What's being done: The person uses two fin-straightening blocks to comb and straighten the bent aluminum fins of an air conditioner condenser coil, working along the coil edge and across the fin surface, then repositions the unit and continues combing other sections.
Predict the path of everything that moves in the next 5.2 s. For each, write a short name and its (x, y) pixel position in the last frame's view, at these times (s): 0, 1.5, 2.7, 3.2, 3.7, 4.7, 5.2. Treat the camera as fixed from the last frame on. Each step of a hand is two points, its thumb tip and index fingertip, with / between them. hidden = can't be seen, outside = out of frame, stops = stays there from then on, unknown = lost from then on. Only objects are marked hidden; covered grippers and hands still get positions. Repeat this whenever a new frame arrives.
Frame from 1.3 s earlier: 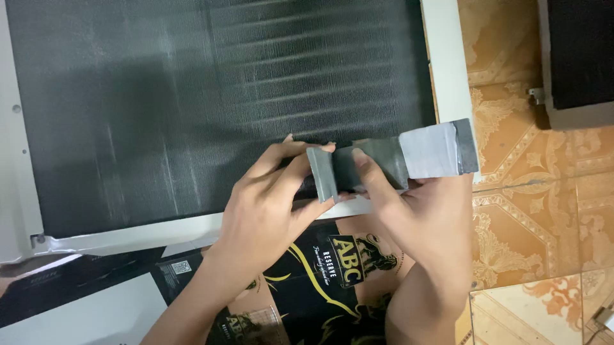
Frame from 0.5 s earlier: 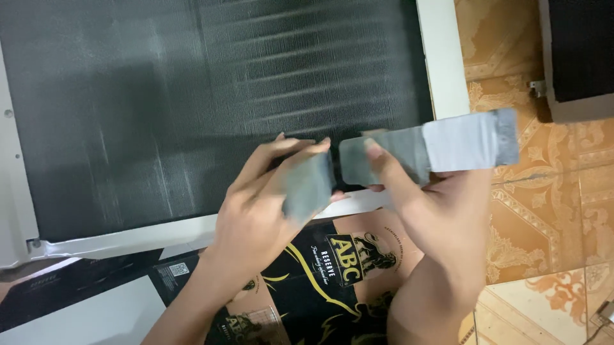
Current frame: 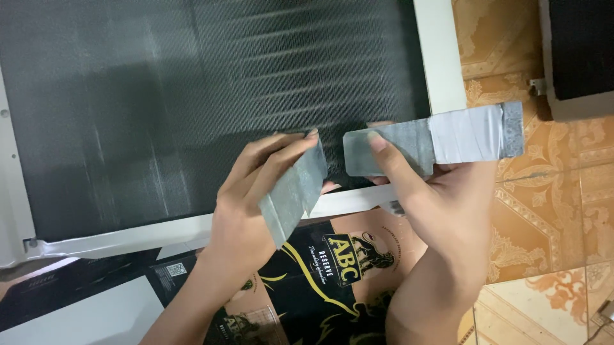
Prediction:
short bare gray metal fin-straightening plate: (294, 191) (285, 186) (316, 168) (315, 169) (317, 168) stops
long metal fin-straightening plate wrapped with white tape: (433, 141) (421, 139) (407, 142) (406, 145) (401, 146) (397, 150) (399, 151)
left hand: (327, 185)/(313, 139) (331, 185)/(309, 138) (337, 197)/(318, 142) (335, 195)/(319, 149) (336, 196)/(316, 148) (334, 200)/(318, 153) (337, 198)/(316, 155)
right hand: (381, 145)/(396, 137) (369, 148)/(379, 133) (362, 156)/(366, 138) (362, 157)/(373, 135) (355, 158)/(365, 140) (356, 160)/(361, 150) (355, 160)/(360, 148)

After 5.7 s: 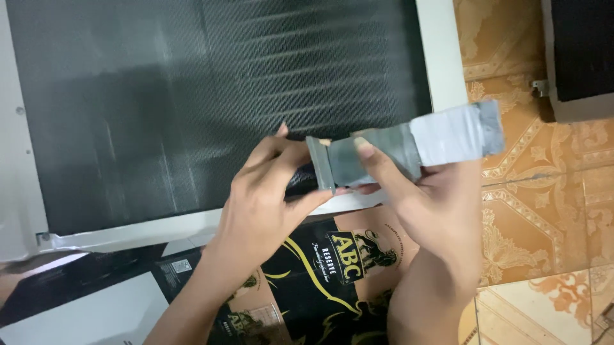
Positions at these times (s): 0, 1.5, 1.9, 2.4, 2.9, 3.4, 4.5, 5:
short bare gray metal fin-straightening plate: (320, 164) (317, 170) (314, 171) (319, 172) (325, 167) (320, 180) (307, 168) (305, 170)
long metal fin-straightening plate wrapped with white tape: (415, 144) (403, 146) (405, 146) (388, 158) (398, 155) (430, 148) (406, 148) (406, 149)
right hand: (367, 151)/(374, 142) (356, 164)/(370, 143) (358, 160)/(369, 145) (350, 160)/(361, 165) (355, 164)/(361, 157) (379, 152)/(392, 161) (358, 160)/(367, 139) (358, 162)/(367, 138)

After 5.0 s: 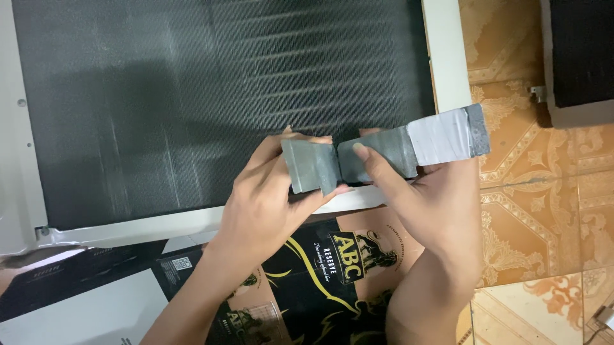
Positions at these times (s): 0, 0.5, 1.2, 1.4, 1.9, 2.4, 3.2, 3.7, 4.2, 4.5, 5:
short bare gray metal fin-straightening plate: (311, 166) (319, 171) (326, 165) (326, 162) (305, 175) (321, 177) (318, 172) (322, 170) (323, 169) (327, 171) (334, 162)
long metal fin-straightening plate wrapped with white tape: (413, 146) (414, 144) (406, 148) (404, 149) (435, 140) (419, 143) (417, 146) (414, 146) (411, 149) (412, 151) (407, 152)
right hand: (365, 158)/(374, 134) (366, 159)/(374, 136) (363, 155)/(364, 142) (360, 156)/(359, 143) (386, 145)/(401, 137) (370, 157)/(376, 137) (368, 160)/(376, 139) (363, 156)/(372, 140) (366, 156)/(371, 141) (367, 159)/(371, 144) (363, 159)/(362, 144)

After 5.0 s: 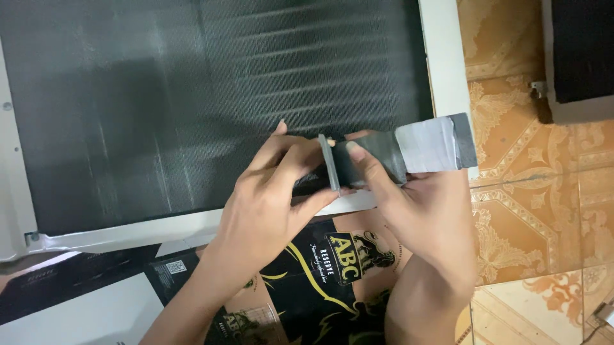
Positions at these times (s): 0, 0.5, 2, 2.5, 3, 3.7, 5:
short bare gray metal fin-straightening plate: (329, 162) (335, 161) (319, 165) (322, 165) (327, 163) (327, 165) (311, 170)
long metal fin-straightening plate wrapped with white tape: (404, 150) (412, 147) (415, 141) (412, 147) (413, 149) (409, 149) (430, 141)
right hand: (359, 159)/(357, 143) (361, 155)/(361, 141) (367, 156)/(374, 133) (364, 158)/(372, 143) (363, 158)/(373, 141) (360, 158)/(369, 143) (382, 145)/(394, 137)

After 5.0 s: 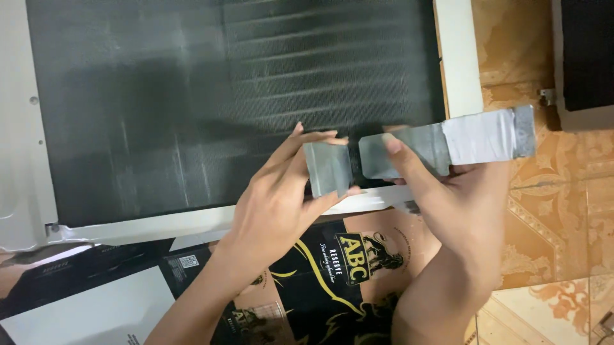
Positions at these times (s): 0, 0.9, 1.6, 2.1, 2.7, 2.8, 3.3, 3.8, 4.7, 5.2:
short bare gray metal fin-straightening plate: (327, 169) (342, 170) (347, 175) (345, 173) (346, 167) (346, 168) (341, 163) (309, 156) (231, 141) (293, 145)
long metal fin-straightening plate wrapped with white tape: (446, 144) (433, 148) (431, 149) (419, 150) (422, 150) (422, 151) (436, 150) (467, 135) (462, 135) (458, 134)
left hand: (354, 190)/(335, 148) (353, 190)/(341, 147) (365, 204)/(342, 148) (356, 200)/(350, 142) (357, 197)/(342, 144) (357, 196)/(341, 148) (356, 195)/(343, 142) (355, 195)/(330, 141) (271, 160)/(278, 146) (363, 175)/(333, 122)
right hand: (397, 146)/(410, 139) (384, 158)/(396, 138) (383, 156)/(393, 140) (379, 157)/(382, 143) (382, 157)/(378, 143) (381, 156)/(377, 143) (386, 154)/(386, 140) (421, 130)/(429, 124) (411, 132)/(422, 123) (407, 132)/(416, 121)

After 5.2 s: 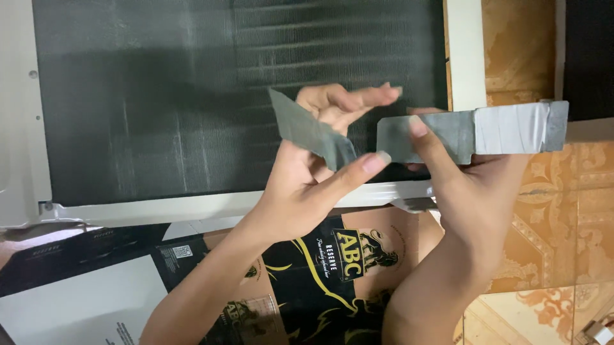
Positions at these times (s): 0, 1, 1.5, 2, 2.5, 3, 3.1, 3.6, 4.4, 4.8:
short bare gray metal fin-straightening plate: (311, 131) (310, 138) (311, 147) (313, 150) (324, 155) (348, 148) (352, 149) (352, 149) (368, 153) (358, 142)
long metal fin-straightening plate wrapped with white tape: (472, 132) (477, 133) (475, 132) (475, 133) (467, 135) (445, 135) (444, 133) (444, 130) (420, 137) (402, 110)
left hand: (379, 166)/(355, 109) (351, 136)/(324, 116) (361, 153)/(327, 130) (371, 164)/(329, 138) (387, 186)/(336, 145) (399, 179)/(370, 145) (405, 190)/(388, 141) (365, 193)/(367, 122) (362, 183)/(363, 131) (364, 189)/(354, 130)
right hand: (421, 128)/(430, 118) (423, 125)/(433, 115) (424, 126)/(434, 116) (423, 125)/(431, 115) (415, 131)/(425, 123) (394, 140)/(405, 121) (394, 144)/(405, 121) (394, 139)/(402, 118) (385, 142)/(388, 112) (380, 129)/(380, 122)

